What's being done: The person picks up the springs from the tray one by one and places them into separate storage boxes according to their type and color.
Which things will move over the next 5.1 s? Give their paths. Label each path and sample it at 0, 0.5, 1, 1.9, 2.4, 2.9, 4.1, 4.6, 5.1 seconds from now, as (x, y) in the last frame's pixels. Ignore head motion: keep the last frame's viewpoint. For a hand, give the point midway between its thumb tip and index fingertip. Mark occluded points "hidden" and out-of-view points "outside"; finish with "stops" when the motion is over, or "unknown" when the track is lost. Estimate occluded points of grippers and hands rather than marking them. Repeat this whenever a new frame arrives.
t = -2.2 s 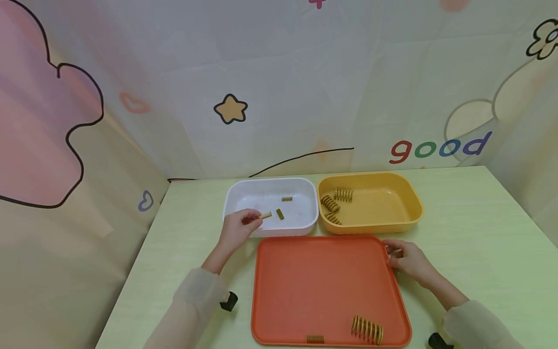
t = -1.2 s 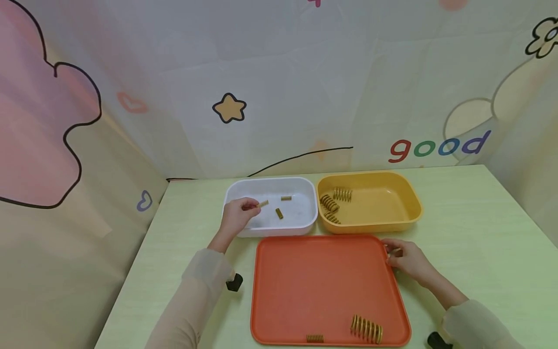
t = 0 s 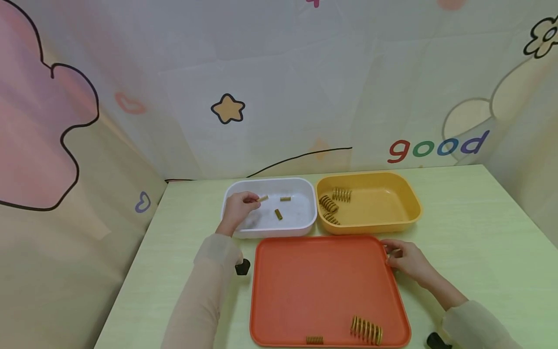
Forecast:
small gold spring: (263, 199) (267, 199) (268, 202) (270, 208) (269, 208) hidden hidden (260, 200) (260, 200)
left hand: (264, 200) (267, 200) (268, 203) (270, 209) (271, 208) (271, 206) (272, 208) (270, 215) (270, 227)

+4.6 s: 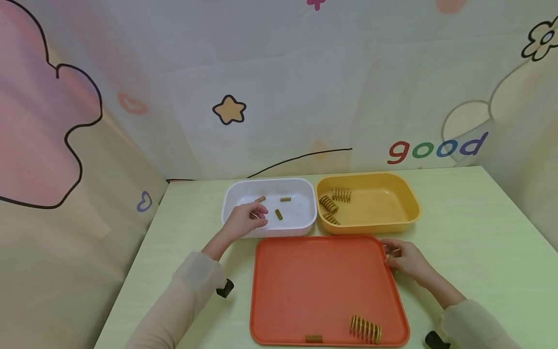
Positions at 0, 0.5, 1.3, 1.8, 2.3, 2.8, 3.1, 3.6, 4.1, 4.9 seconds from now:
left hand: (271, 215) (270, 226) (265, 242) (264, 245) (264, 250) stops
right hand: (377, 246) (377, 247) (378, 247) (378, 247) (377, 247) (378, 247) (377, 247) (379, 245) (377, 248) (366, 259)

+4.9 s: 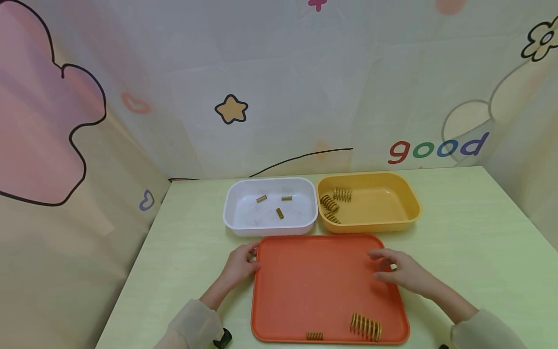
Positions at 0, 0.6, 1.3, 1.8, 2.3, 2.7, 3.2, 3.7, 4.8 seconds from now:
large gold spring: (366, 327) (366, 327) (366, 327) (366, 327) (366, 327) (366, 327) (366, 326) (367, 328) (364, 307)
right hand: (366, 258) (362, 271) (361, 286) (362, 297) (361, 306) (362, 310) (365, 316) (366, 315) (363, 297)

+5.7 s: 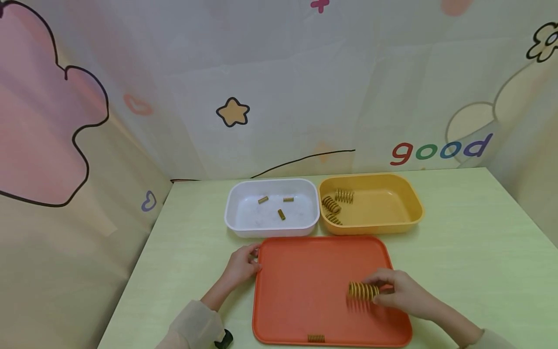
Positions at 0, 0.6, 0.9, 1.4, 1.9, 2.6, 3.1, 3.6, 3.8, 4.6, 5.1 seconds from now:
large gold spring: (364, 291) (364, 278) (366, 265) (366, 254) (365, 242) (366, 232) (364, 224) (362, 219) (362, 216) (360, 208) (357, 203)
right hand: (364, 284) (363, 271) (364, 260) (365, 250) (365, 239) (364, 230) (363, 223) (362, 217) (362, 215) (361, 207) (358, 202)

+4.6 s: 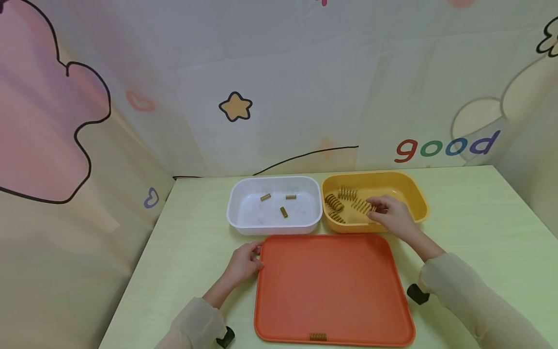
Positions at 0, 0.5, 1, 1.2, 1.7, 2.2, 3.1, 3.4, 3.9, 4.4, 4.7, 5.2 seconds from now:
large gold spring: (364, 207) (360, 201) (357, 198) (356, 197) (355, 196) (351, 198) (350, 202) (350, 202) (351, 207) stops
right hand: (364, 205) (361, 200) (359, 197) (358, 197) (358, 194) (355, 195) (353, 200) (353, 200) (353, 199) (357, 198) stops

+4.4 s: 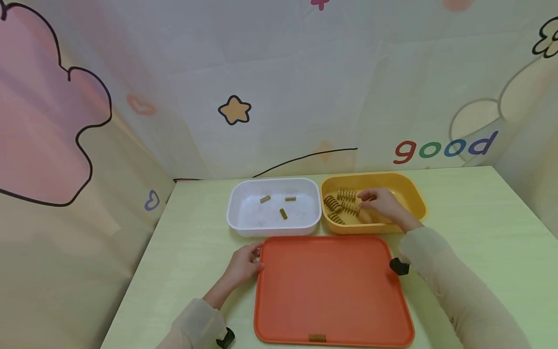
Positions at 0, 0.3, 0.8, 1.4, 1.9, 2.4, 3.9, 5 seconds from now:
right hand: (356, 199) (358, 199) (358, 202) (357, 206) (358, 209) (360, 213) (369, 238) (377, 241)

